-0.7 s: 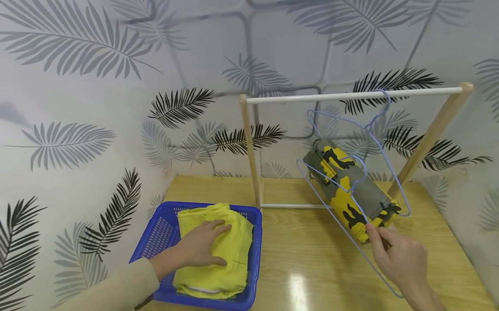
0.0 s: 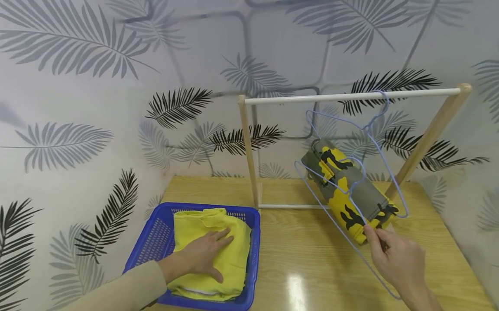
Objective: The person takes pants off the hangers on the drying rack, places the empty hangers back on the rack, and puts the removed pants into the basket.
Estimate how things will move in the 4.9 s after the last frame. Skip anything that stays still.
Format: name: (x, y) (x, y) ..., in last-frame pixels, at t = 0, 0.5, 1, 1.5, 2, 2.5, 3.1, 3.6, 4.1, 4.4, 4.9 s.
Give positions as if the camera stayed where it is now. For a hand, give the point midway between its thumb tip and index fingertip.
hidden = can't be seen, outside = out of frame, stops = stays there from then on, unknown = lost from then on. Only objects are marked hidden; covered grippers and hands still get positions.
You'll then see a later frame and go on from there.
left hand: (232, 250) (230, 254) (228, 254) (211, 254) (207, 257) (208, 258) (210, 250) (223, 249) (224, 252) (225, 252) (228, 247)

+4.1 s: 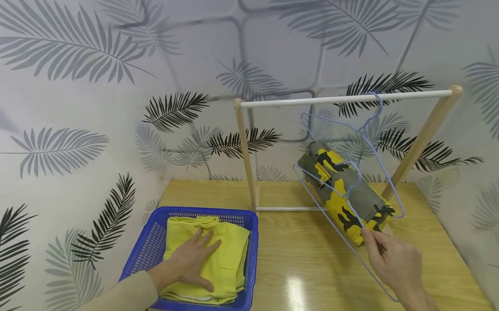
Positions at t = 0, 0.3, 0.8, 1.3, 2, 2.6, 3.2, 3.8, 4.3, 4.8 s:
light blue wire hanger: (346, 216) (347, 216) (346, 215) (345, 215) (343, 213) (341, 213) (340, 214) (339, 211) (333, 200) (328, 185)
left hand: (222, 255) (223, 255) (226, 250) (234, 229) (242, 195) (251, 180) (250, 174) (248, 171) stops
right hand: (364, 240) (364, 240) (365, 239) (362, 238) (361, 238) (358, 236) (357, 237) (356, 236) (354, 225) (351, 212)

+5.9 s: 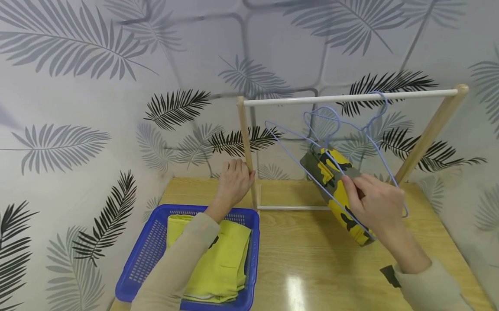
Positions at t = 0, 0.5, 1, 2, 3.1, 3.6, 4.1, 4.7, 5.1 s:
light blue wire hanger: (321, 165) (315, 157) (308, 150) (308, 156) (305, 156) (308, 155) stops
right hand: (346, 189) (340, 179) (332, 171) (328, 170) (322, 172) (327, 165) (346, 162) (370, 159) (373, 160)

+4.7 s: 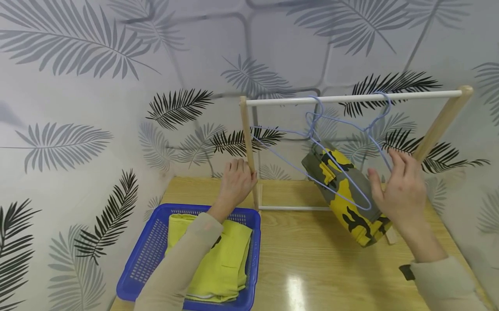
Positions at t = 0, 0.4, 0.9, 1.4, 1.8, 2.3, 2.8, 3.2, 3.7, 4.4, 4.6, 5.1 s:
light blue wire hanger: (363, 150) (362, 150) (363, 151) (365, 151) (368, 151) (371, 153) (373, 152) (381, 148) (391, 150) (399, 164) (400, 170) (396, 181)
yellow and grey camouflage pants: (349, 194) (350, 194) (351, 195) (357, 199) (362, 202) (370, 206) (374, 206) (383, 204) (391, 210) (395, 225) (396, 231) (392, 240)
right hand: (373, 159) (375, 161) (379, 166) (389, 165) (393, 165) (398, 164) (405, 161) (418, 160) (432, 163) (439, 179) (437, 185) (430, 199)

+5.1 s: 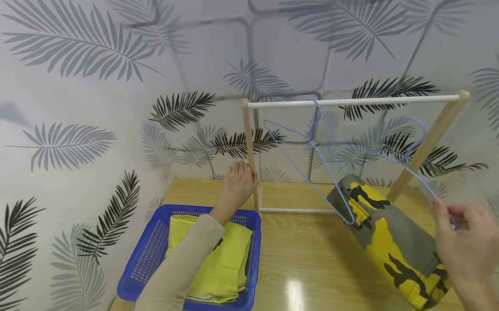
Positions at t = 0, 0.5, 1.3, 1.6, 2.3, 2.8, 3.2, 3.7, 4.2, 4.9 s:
light blue wire hanger: (395, 183) (397, 191) (390, 196) (390, 196) (390, 196) (388, 196) (384, 196) (378, 199) stops
yellow and grey camouflage pants: (391, 239) (389, 244) (383, 248) (382, 248) (380, 247) (378, 246) (374, 246) (366, 247) (362, 246) (359, 245)
left hand: (252, 171) (252, 171) (256, 182) (262, 185) (293, 204) (315, 214) (325, 221) (329, 212) (332, 213) (333, 210)
right hand: (428, 201) (424, 213) (415, 221) (417, 221) (416, 223) (414, 222) (407, 223) (397, 223) (394, 223) (392, 225)

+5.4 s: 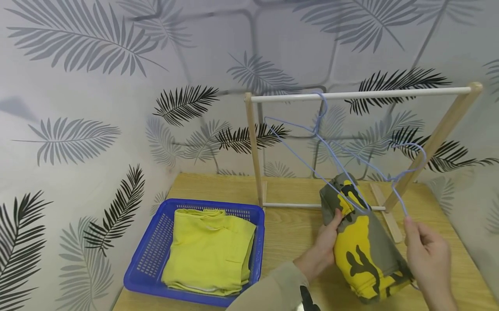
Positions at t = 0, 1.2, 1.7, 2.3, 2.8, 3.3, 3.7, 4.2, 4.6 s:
light blue wire hanger: (384, 196) (379, 198) (381, 201) (390, 205) (392, 206) (396, 206) (398, 206) (399, 206) (390, 207)
yellow and grey camouflage pants: (363, 239) (365, 241) (366, 243) (366, 244) (363, 245) (358, 241) (353, 239) (350, 235) (348, 238)
left hand: (337, 205) (341, 207) (341, 208) (337, 212) (331, 215) (322, 209) (315, 207) (312, 207) (314, 210)
right hand: (396, 226) (389, 226) (392, 225) (402, 225) (409, 228) (413, 229) (413, 230) (414, 230) (404, 228)

